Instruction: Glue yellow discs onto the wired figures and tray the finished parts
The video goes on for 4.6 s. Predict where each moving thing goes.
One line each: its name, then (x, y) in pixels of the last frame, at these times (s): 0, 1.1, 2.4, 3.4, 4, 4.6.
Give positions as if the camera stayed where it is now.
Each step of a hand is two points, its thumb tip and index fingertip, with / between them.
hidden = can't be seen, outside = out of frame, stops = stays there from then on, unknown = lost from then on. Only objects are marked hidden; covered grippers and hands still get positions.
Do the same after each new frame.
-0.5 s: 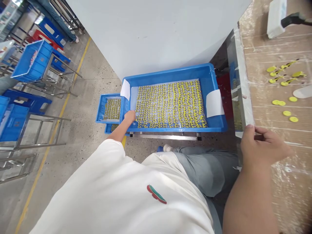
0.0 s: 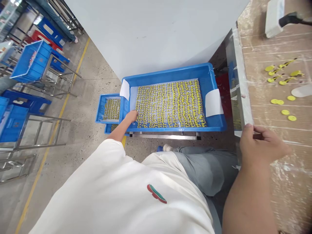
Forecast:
finished figure on yellow disc: (137, 115) (136, 114) (133, 120) hidden (136, 119) (136, 118)

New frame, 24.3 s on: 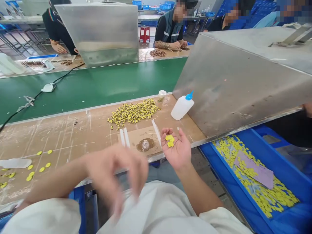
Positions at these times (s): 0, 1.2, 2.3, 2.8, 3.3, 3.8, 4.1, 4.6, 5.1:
handful of yellow discs: (170, 140) (117, 139) (117, 143) (114, 138) (112, 135) (112, 137) (113, 139) (116, 140) (118, 138)
yellow disc: hidden hidden (123, 136) (120, 131) (119, 129) (119, 130) (120, 131) (124, 136) (127, 137)
small yellow and black figure: hidden hidden hidden hidden hidden (136, 121) (145, 118) (157, 129) (159, 133)
left hand: (126, 222)/(129, 208) (117, 128)/(128, 126) (123, 135)/(128, 133) (119, 131)/(121, 128) (119, 131)/(119, 126) (119, 131)/(120, 128) (120, 133)/(121, 129) (123, 137)/(124, 133) (125, 138)/(128, 135)
right hand: (178, 129)/(174, 130) (119, 139)/(117, 133) (128, 138)/(123, 135) (131, 132)/(129, 127) (135, 126)/(135, 122) (137, 122)/(137, 121) (145, 118)/(148, 116) (157, 131)/(157, 129) (160, 134)/(163, 132)

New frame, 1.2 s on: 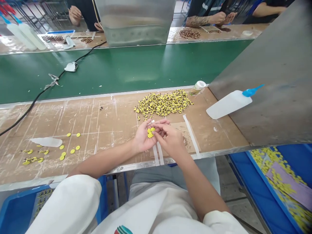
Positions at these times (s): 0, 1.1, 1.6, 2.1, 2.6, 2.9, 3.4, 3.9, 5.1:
handful of yellow discs: (151, 133) (153, 137) (147, 131) (142, 126) (143, 129) (144, 131) (148, 132) stops
yellow disc: hidden (161, 131) (154, 123) (150, 121) (151, 122) (152, 124) (157, 130) (160, 131) (160, 133)
small yellow and black figure: hidden hidden hidden hidden (167, 114) (180, 112) (191, 125) (197, 132) (189, 141)
left hand: (152, 120)/(166, 120) (161, 129)/(164, 127) (154, 123)/(155, 120) (150, 123)/(150, 118) (150, 122)/(152, 119) (152, 125)/(152, 121) (156, 131)/(156, 126) (159, 132)/(161, 129) (160, 133)/(161, 130)
right hand: (155, 133)/(153, 126) (166, 133)/(164, 130) (170, 127)/(171, 121) (164, 120)/(165, 115) (169, 115)/(168, 114) (182, 112)/(184, 110) (192, 128)/(191, 125) (200, 133)/(203, 131) (187, 141)/(191, 139)

